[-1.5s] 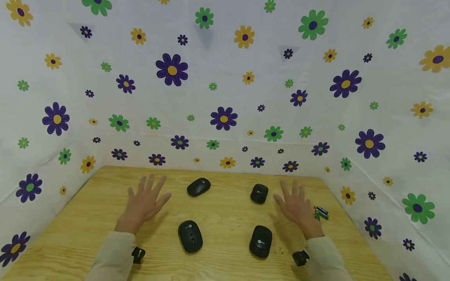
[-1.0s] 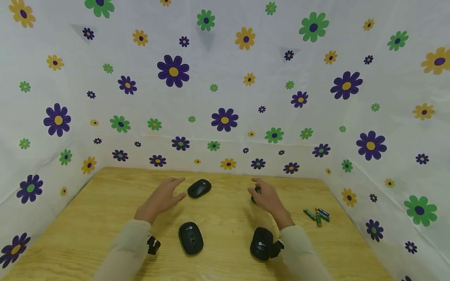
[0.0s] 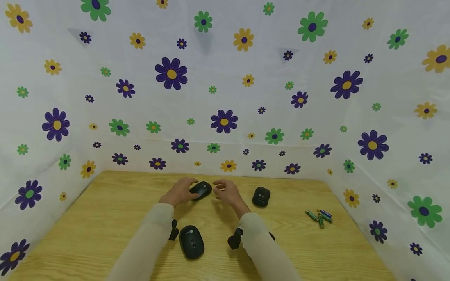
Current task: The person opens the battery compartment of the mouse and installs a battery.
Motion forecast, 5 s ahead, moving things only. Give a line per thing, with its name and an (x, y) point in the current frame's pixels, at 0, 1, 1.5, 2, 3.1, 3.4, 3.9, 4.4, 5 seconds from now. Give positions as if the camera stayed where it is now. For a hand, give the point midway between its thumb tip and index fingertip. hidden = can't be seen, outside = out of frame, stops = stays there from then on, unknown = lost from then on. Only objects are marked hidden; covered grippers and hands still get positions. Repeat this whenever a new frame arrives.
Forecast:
black wireless mouse with white underside label: (201, 190) (202, 188) (204, 184) (206, 184) (214, 192) (214, 195) (214, 198) (213, 201) (211, 203)
left hand: (201, 187) (204, 188) (208, 184) (210, 184) (214, 191) (214, 192) (216, 195) (213, 193) (210, 196)

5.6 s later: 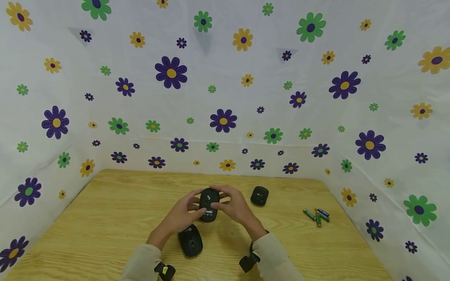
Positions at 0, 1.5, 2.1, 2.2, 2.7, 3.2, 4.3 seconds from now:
black wireless mouse with white underside label: (208, 205) (208, 206) (206, 204) (206, 204) (201, 203) stops
small black battery cover: (212, 194) (211, 193) (209, 191) (211, 189) (216, 185) (218, 188) (219, 194)
left hand: (209, 198) (208, 199) (205, 198) (205, 198) (200, 196) stops
right hand: (212, 193) (212, 192) (211, 188) (212, 187) (218, 182) (219, 185) (221, 192)

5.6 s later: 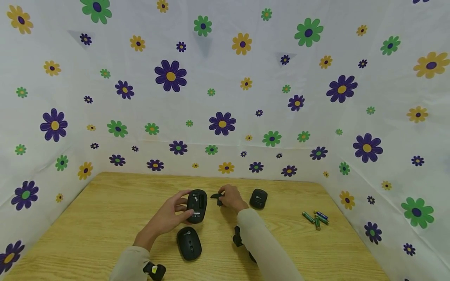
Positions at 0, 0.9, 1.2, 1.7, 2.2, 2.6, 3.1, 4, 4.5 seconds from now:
right hand: (220, 193) (226, 192) (235, 192) (254, 195) (273, 199) (285, 202) (292, 204) (300, 207) unknown

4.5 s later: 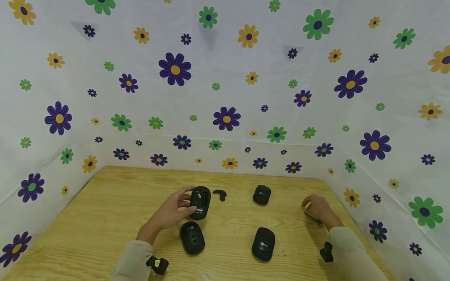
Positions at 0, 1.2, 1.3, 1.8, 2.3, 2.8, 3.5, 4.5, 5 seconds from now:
green AA battery: hidden (274, 196) (269, 195) (249, 191) (235, 191) (221, 192) (209, 195) (204, 198) (204, 197)

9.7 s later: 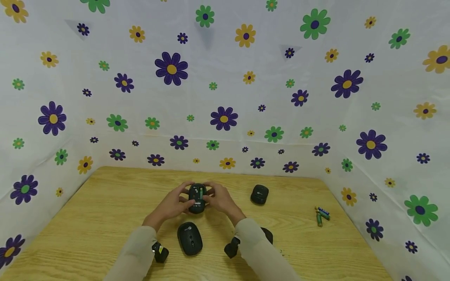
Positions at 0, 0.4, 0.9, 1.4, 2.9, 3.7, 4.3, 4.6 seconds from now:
left hand: (197, 190) (195, 190) (194, 190) (194, 189) (186, 197) (190, 221) (191, 230) (190, 232)
right hand: (204, 190) (204, 191) (202, 190) (202, 190) (204, 198) (199, 220) (197, 226) (198, 227)

